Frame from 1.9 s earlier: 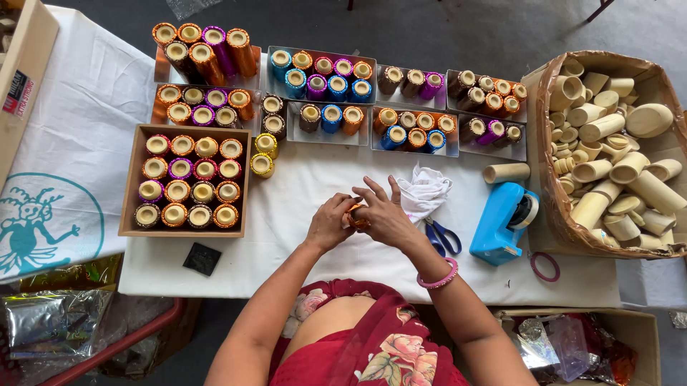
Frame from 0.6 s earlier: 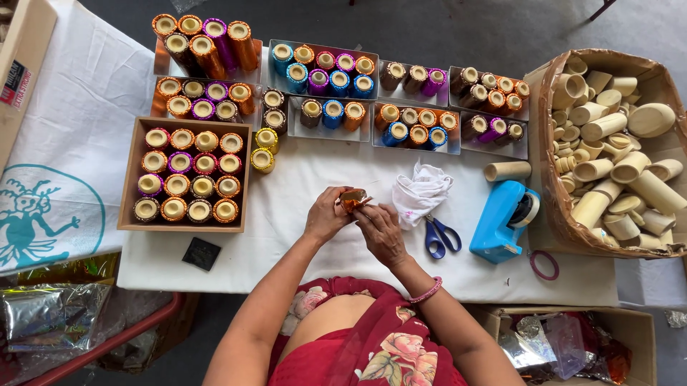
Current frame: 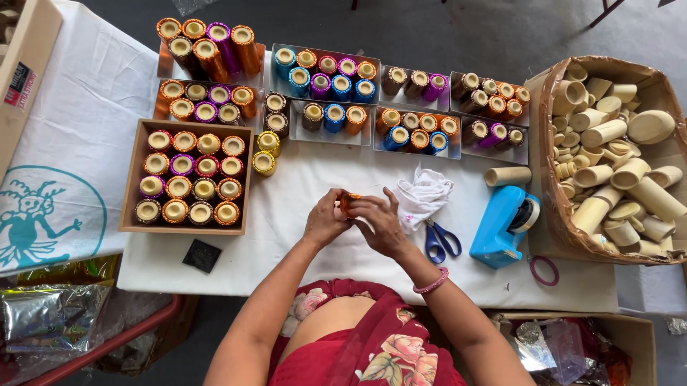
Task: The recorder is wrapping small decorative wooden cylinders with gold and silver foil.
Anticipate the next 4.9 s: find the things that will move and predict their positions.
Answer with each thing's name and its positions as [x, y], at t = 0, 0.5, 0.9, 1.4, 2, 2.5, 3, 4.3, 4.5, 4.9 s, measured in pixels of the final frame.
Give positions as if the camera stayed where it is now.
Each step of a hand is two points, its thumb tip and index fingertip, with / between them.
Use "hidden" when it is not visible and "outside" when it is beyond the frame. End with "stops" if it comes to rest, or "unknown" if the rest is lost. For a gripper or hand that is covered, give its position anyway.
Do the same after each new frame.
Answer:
left hand: [356, 220]/[343, 195] [357, 221]/[350, 198] [357, 219]/[353, 193] [360, 222]/[354, 194] [358, 215]/[356, 189] [352, 218]/[347, 208] [353, 215]/[351, 210] [361, 218]/[349, 182] [361, 217]/[353, 192] [359, 226]/[357, 196]
right hand: [356, 223]/[351, 213] [358, 221]/[359, 213] [360, 222]/[362, 212] [421, 177]/[423, 172] [362, 219]/[358, 211] [354, 217]/[355, 213] [364, 220]/[366, 208] [357, 211]/[365, 198] [352, 219]/[359, 212] [354, 231]/[360, 211]

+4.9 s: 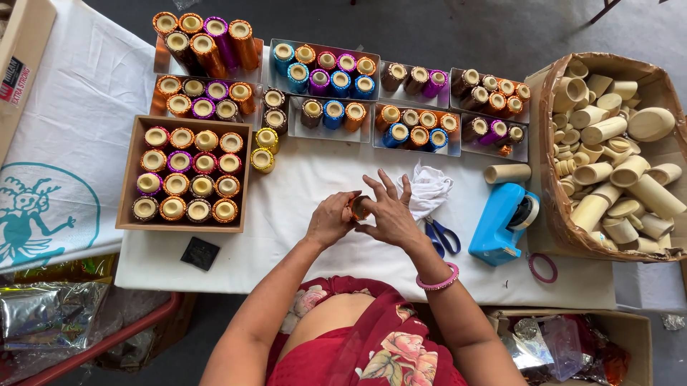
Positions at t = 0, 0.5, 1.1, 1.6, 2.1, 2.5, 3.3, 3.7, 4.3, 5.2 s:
left hand: [360, 224]/[358, 194] [358, 217]/[348, 190] [351, 213]/[349, 190] [347, 204]/[346, 191] [345, 199]/[338, 188] [357, 226]/[344, 206] [349, 215]/[348, 201] [352, 213]/[343, 193] [351, 215]/[347, 186] [357, 218]/[359, 196]
right hand: [355, 229]/[361, 209] [359, 231]/[360, 220] [358, 214]/[357, 207] [370, 212]/[363, 204] [348, 218]/[352, 212] [358, 222]/[361, 209] [362, 221]/[364, 210] [357, 216]/[357, 209] [361, 220]/[361, 212] [364, 219]/[364, 209]

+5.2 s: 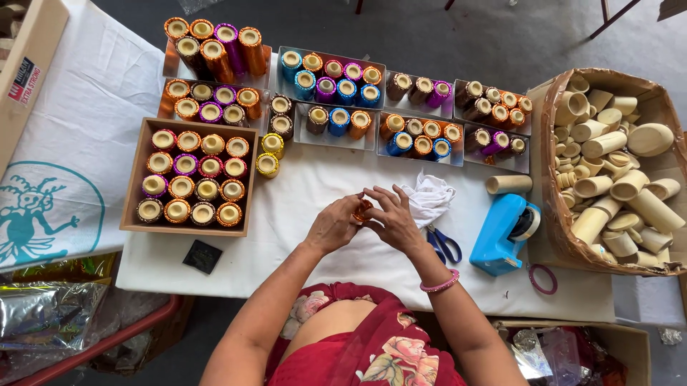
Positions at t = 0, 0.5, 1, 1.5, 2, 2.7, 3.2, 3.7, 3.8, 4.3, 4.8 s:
orange foil-wrapped cylinder: [361, 212] [363, 206] [365, 205] [364, 206] [365, 207] [366, 208] [365, 205] [364, 205] [365, 204] [364, 202] [367, 199]
left hand: [359, 222]/[361, 200] [359, 220]/[357, 207] [357, 215]/[358, 203] [359, 217]/[364, 205] [363, 214]/[365, 203] [361, 214]/[364, 206] [362, 215]/[361, 205] [365, 215]/[361, 209] [365, 214]/[361, 207] stops
right hand: [365, 224]/[365, 214] [364, 223]/[366, 215] [364, 219]/[369, 211] [370, 219]/[372, 209] [369, 219]/[369, 209] [367, 222]/[370, 210] [374, 204]/[380, 192] [371, 196]/[377, 194] [370, 198]/[374, 196] [448, 190]/[456, 180] [555, 194]/[572, 183]

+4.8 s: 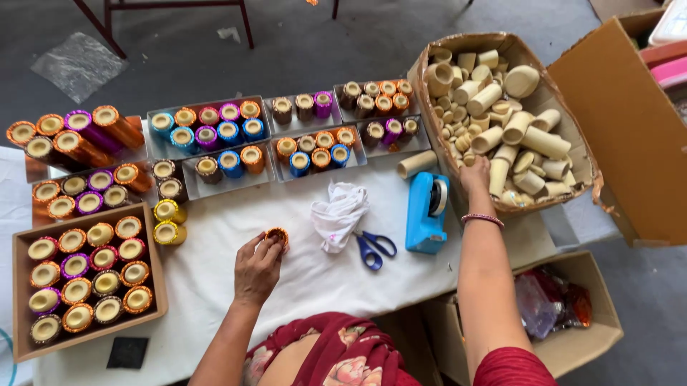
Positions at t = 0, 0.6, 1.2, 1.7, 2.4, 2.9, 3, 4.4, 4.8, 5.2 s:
orange foil-wrapped cylinder: [276, 239] [275, 241] [250, 252] [250, 252] [258, 255] [256, 254] [247, 258] [94, 131] [109, 130] [82, 141]
small round wooden cap: hidden hidden [252, 251] [245, 251] [253, 257] [252, 257] [243, 259] [85, 127] [99, 125] [73, 134]
left hand: [283, 250]/[279, 243] [284, 251]/[279, 244] [265, 257]/[253, 241] [265, 255]/[261, 244] [260, 246]/[262, 240] [255, 248]/[255, 237] [246, 249]/[244, 237] unknown
right hand: [465, 165]/[477, 150] [470, 155]/[472, 157] [281, 253]/[274, 245] [272, 255]/[269, 248] [280, 241]/[283, 241] [266, 251]/[275, 237] [253, 269]/[259, 238] [119, 140]/[119, 110] [136, 141]/[137, 117] [136, 154]/[142, 128]

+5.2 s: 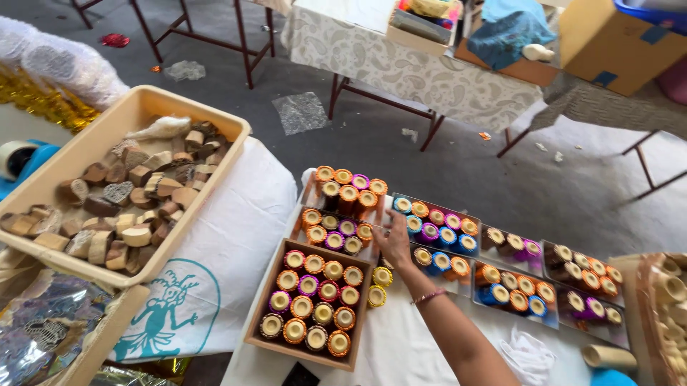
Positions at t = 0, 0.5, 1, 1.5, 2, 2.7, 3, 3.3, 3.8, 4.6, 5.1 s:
bare wooden cylinder: hidden hidden outside outside [479, 373] [425, 358] [469, 379] [665, 382] outside outside outside
bare wooden cylinder: outside outside outside outside outside outside outside outside outside [484, 359] [477, 371]
white cloth: [526, 357] [526, 357] [526, 357] [526, 357] [509, 374] [461, 369] [496, 370] [496, 370] [496, 370] [496, 370] [476, 366]
right hand: [373, 228]/[387, 210] [516, 312]/[526, 304] [684, 383]/outside [675, 380]/outside [520, 361]/[530, 333] [473, 371]/[473, 361] outside/[490, 363] [626, 378]/[665, 372] [649, 351]/[670, 355] [497, 365]/[503, 351] outside/[469, 379]

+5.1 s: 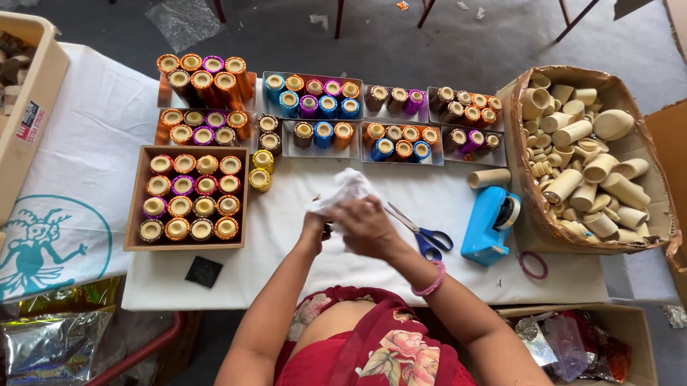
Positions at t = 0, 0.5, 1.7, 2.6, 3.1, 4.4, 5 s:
bare wooden cylinder: [349, 202] [346, 213] [342, 218] [343, 232] hidden hidden [342, 205]
white cloth: [343, 196] [363, 238] [356, 199] [353, 196] [346, 221] [340, 207] [353, 191]
left hand: [324, 199]/[330, 208] [336, 196]/[334, 203] [346, 210]/[352, 212] [346, 217]/[349, 205] [340, 203]/[345, 195] [337, 208]/[350, 203] [338, 197]/[338, 189]
right hand: [350, 223]/[336, 206] [350, 236]/[342, 227] [338, 197]/[350, 190] [363, 180]/[356, 196] [325, 209]/[333, 188] [345, 231]/[339, 206] [363, 196]/[351, 193]

